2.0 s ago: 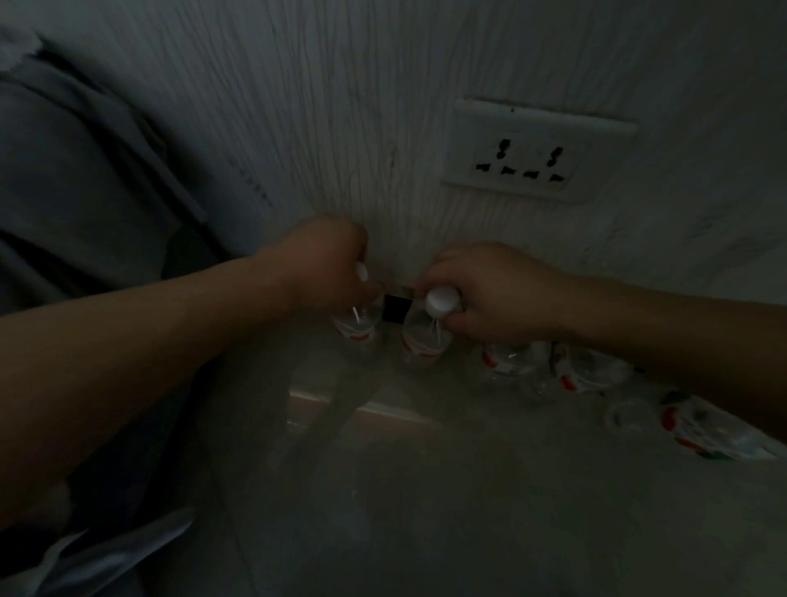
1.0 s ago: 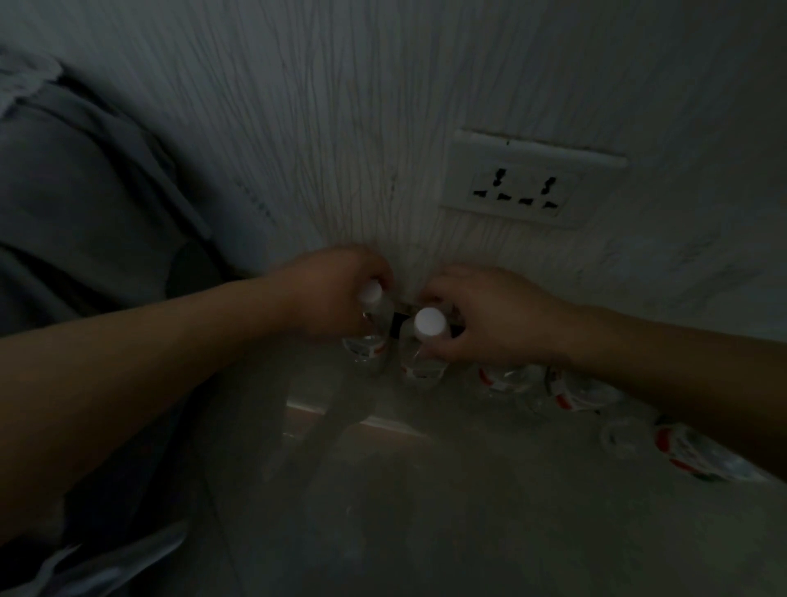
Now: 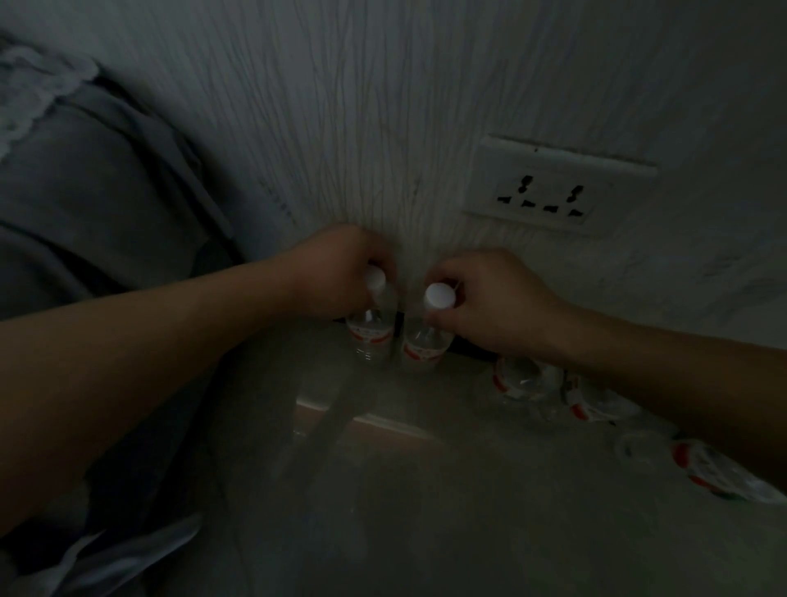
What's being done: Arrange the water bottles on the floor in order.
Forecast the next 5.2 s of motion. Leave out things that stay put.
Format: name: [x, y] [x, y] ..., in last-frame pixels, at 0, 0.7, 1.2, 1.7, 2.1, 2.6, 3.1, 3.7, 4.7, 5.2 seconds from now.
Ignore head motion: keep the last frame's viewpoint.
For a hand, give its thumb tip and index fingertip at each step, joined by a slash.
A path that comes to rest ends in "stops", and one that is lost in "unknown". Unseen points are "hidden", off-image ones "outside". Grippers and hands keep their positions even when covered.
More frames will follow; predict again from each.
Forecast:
clear water bottle with white cap and red label: [371, 318] [358, 317] [361, 314] [361, 317] [362, 317] [361, 318] [396, 297] stops
clear water bottle with white cap and red label: [428, 331] [406, 323] [406, 325] [407, 327] [408, 327] [406, 327] [418, 288] stops
clear water bottle with white cap and red label: [526, 375] [526, 375] [526, 375] [526, 375] [526, 375] [526, 375] [526, 375] [526, 375] [526, 374] [500, 371]
clear water bottle with white cap and red label: [600, 399] [600, 399] [600, 399] [600, 399] [600, 399] [600, 399] [600, 399] [600, 399] [621, 390] [594, 384]
left hand: [375, 290]/[391, 277] [357, 290]/[381, 284] [364, 292]/[382, 283] [360, 301]/[379, 283] [366, 300]/[382, 283] [368, 302]/[382, 283] [401, 311]/[425, 267] [555, 368]/[574, 297] [553, 376]/[556, 349] [521, 356]/[529, 357]
right hand: [426, 308]/[426, 293] [402, 303]/[408, 294] [404, 304]/[412, 291] [413, 314]/[413, 292] [416, 310]/[414, 290] [415, 308]/[409, 286] [436, 323]/[436, 268] [557, 362]/[554, 306] [625, 385]/[619, 356] [584, 374]/[594, 346]

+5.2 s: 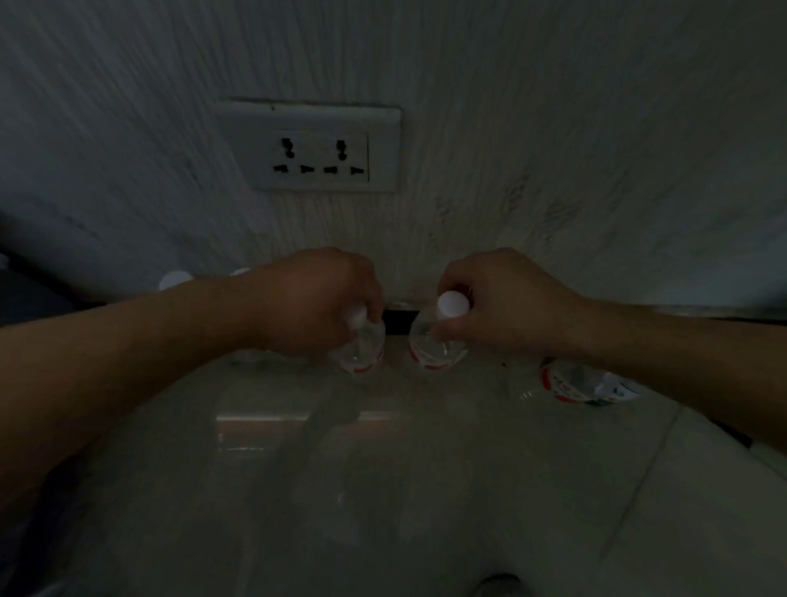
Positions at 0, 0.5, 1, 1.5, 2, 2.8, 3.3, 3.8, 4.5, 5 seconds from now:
clear water bottle with white cap and red label: [359, 343] [348, 350] [346, 341] [345, 344] [345, 337] [350, 331] [353, 333] [343, 332] [334, 351] [320, 332]
clear water bottle with white cap and red label: [439, 335] [420, 339] [419, 340] [418, 338] [421, 337] [420, 340] [418, 345] [414, 335] [396, 329] [379, 320]
left hand: [359, 325]/[377, 323] [336, 343]/[365, 333] [355, 338]/[365, 282] [351, 326]/[359, 305] [345, 315]/[363, 307] [366, 322]/[359, 286] [373, 320]/[355, 300] [339, 314]/[356, 293] [312, 334]/[347, 331] [295, 312]/[332, 308]
right hand: [428, 328]/[438, 298] [404, 328]/[427, 306] [422, 352]/[402, 305] [428, 333]/[403, 308] [410, 331]/[414, 298] [415, 349]/[406, 306] [430, 338]/[405, 321] [412, 328]/[400, 296] [384, 320]/[386, 290] [365, 308]/[365, 287]

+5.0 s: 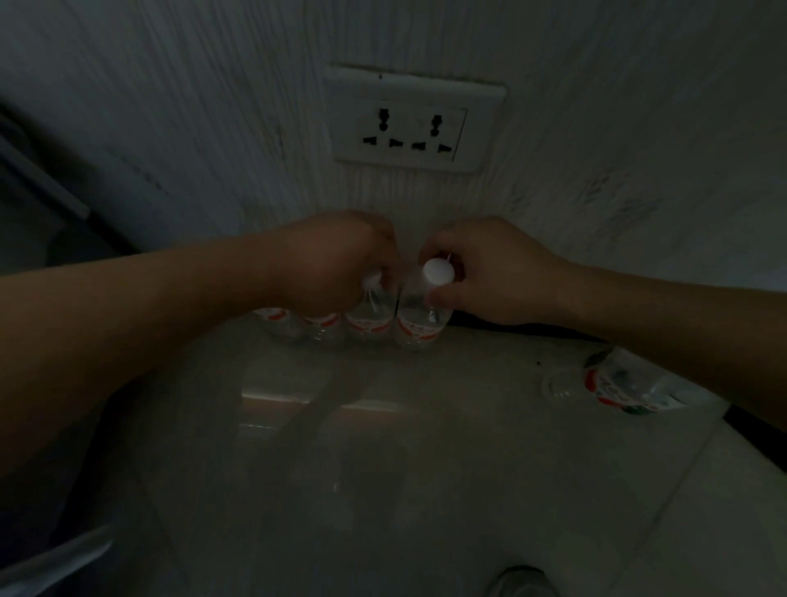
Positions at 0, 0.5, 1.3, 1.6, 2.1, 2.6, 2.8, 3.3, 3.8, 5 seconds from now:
clear water bottle with white cap and red label: [371, 311] [368, 309] [366, 311] [365, 306] [365, 304] [367, 303] [366, 305] [367, 305] [367, 305] [364, 262]
clear water bottle with white cap and red label: [425, 305] [421, 306] [422, 304] [418, 304] [417, 305] [420, 304] [421, 306] [419, 306] [420, 305] [424, 339]
left hand: [357, 287]/[392, 287] [354, 295]/[397, 285] [368, 292]/[387, 279] [369, 287]/[392, 262] [373, 275]/[390, 259] [374, 284]/[390, 257] [368, 288]/[386, 260] [371, 285]/[386, 259] [372, 299]/[388, 257] [491, 306]/[504, 221]
right hand: [425, 289]/[425, 269] [418, 292]/[420, 272] [419, 289]/[423, 269] [420, 286]/[413, 265] [421, 284]/[410, 264] [423, 293]/[411, 264] [424, 294]/[412, 269] [415, 287]/[417, 275] [421, 304]/[415, 264] [536, 303]/[526, 224]

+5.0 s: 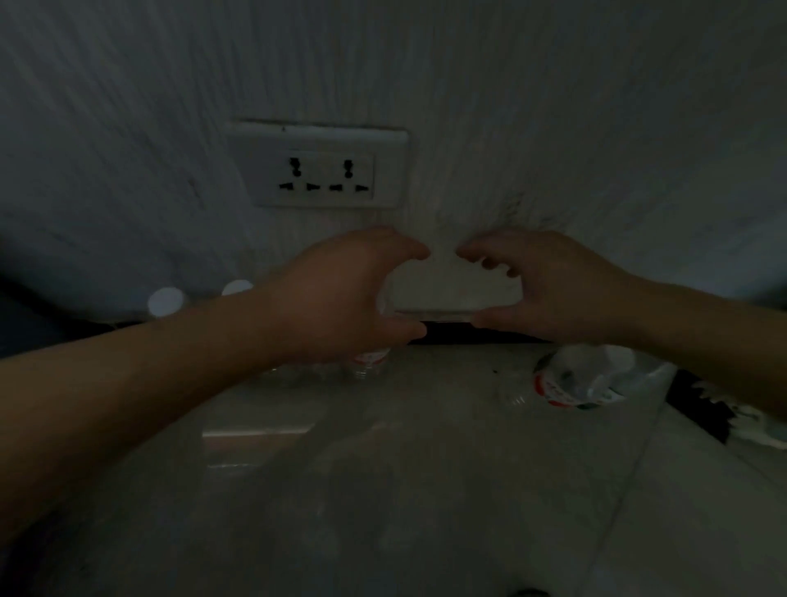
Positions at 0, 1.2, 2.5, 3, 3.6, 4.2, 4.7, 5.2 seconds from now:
clear water bottle with white cap and red label: [590, 375] [557, 383] [446, 350] [417, 345] [418, 345] [414, 340] stops
clear water bottle with dark cap and green label: hidden [645, 370] [522, 348] [485, 342] [476, 342] [469, 336] stops
left hand: [424, 333]/[430, 249] [616, 381]/[624, 359] [490, 338]/[480, 317] [448, 332]/[445, 310] [441, 341]/[449, 311] [433, 321]/[438, 309] [430, 328]/[438, 306] [436, 327]/[446, 293]
right hand: [470, 323]/[454, 248] [666, 369]/[650, 323] [545, 337]/[522, 309] [513, 330]/[480, 307] [492, 334]/[467, 294] [479, 326]/[462, 290] stops

